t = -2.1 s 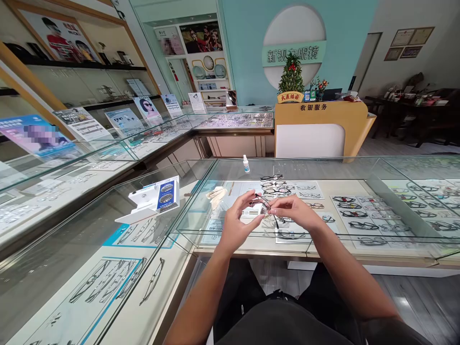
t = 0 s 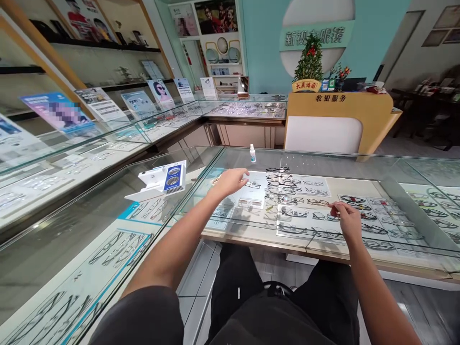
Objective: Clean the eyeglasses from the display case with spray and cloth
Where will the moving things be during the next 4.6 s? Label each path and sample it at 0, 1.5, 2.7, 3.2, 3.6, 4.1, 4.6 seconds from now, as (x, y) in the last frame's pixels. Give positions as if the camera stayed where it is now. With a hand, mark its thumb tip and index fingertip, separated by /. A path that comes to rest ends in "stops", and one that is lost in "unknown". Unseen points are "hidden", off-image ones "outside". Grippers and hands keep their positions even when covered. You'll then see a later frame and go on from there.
thin dark-framed eyeglasses: (252, 184) (249, 184) (249, 184) (245, 185) (242, 187) (225, 261) (233, 221)
fold-down glass display case door: (255, 235) (250, 236) (258, 270) (243, 265) stops
left hand: (246, 182)/(247, 180) (242, 243)/(243, 244) (220, 266)/(212, 284) (189, 255)/(180, 245) (192, 257)/(182, 246) (178, 248)/(172, 235) (179, 248)/(175, 236)
right hand: (334, 203)/(329, 208) (319, 207)/(316, 200) (307, 203)/(305, 203) (244, 185)/(249, 188) (241, 185)/(246, 190) (229, 261)/(229, 262) (232, 223)/(231, 221)

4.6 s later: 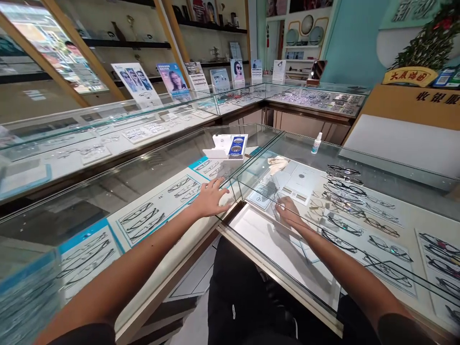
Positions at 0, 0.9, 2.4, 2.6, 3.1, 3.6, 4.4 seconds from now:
thin dark-framed eyeglasses: (279, 203) (274, 179) hidden hidden hidden (288, 179) (288, 179)
round wire-rimmed eyeglasses: (340, 199) (340, 199) (346, 198) (345, 199) (335, 209) (305, 245) (303, 223)
left hand: (231, 206)/(229, 195) (228, 204)/(227, 196) (343, 205)/(341, 198) (342, 203)/(339, 199) (331, 211)/(328, 212) (297, 240)/(298, 241) (300, 223)/(297, 223)
right hand: (277, 205)/(275, 203) (274, 178)/(277, 175) outside outside outside outside outside

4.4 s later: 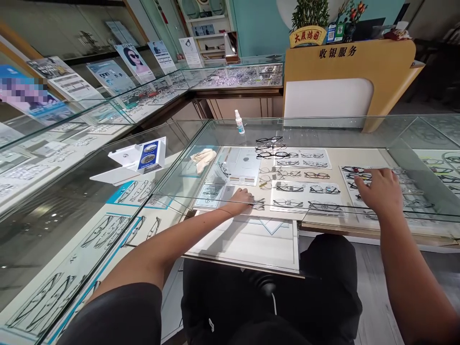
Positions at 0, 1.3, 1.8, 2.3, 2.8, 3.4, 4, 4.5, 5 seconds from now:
dark round-framed eyeglasses: (270, 141) (270, 141) (274, 139) (277, 131) (270, 236) (255, 170) (251, 156) (249, 151) (249, 152)
left hand: (252, 206)/(250, 207) (275, 170)/(266, 175) (271, 151)/(269, 147) (273, 143)/(269, 141) (263, 239)/(261, 243) (252, 176)/(253, 178) (247, 164)/(248, 165) (246, 158)/(247, 155) (253, 157)/(251, 152)

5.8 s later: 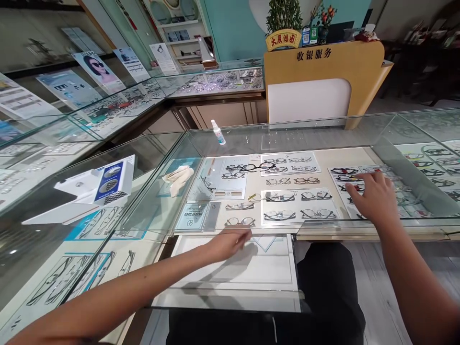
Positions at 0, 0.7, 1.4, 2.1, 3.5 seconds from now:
thick black-framed eyeglasses: (259, 166) (264, 167) (249, 207) (234, 186) (230, 181)
left hand: (244, 242)/(246, 246) (258, 168)/(258, 170) (243, 210)/(245, 209) (234, 188)/(231, 183) (220, 137)/(218, 135)

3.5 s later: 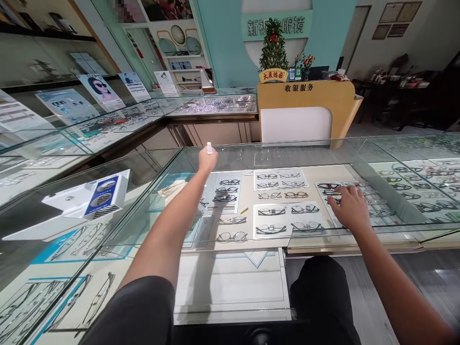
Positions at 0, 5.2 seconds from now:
cream cleaning cloth: (171, 191) outside

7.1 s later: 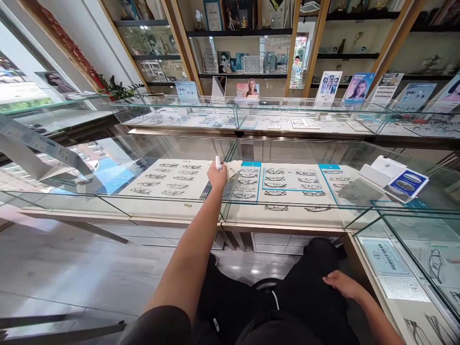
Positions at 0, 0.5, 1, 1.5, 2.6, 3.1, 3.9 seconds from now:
small white spray bottle: (218, 166) (219, 165) (217, 165) (218, 166) (198, 171) (188, 173) (188, 173)
open white and blue display box: (393, 178) (393, 178) (395, 176) (436, 199) hidden hidden hidden
right hand: (318, 278)/(335, 285) (362, 195)/(366, 202) (377, 178)/(376, 172) (427, 207)/(428, 200) (355, 201)/(355, 186) (341, 197)/(342, 187) (336, 207)/(338, 185)

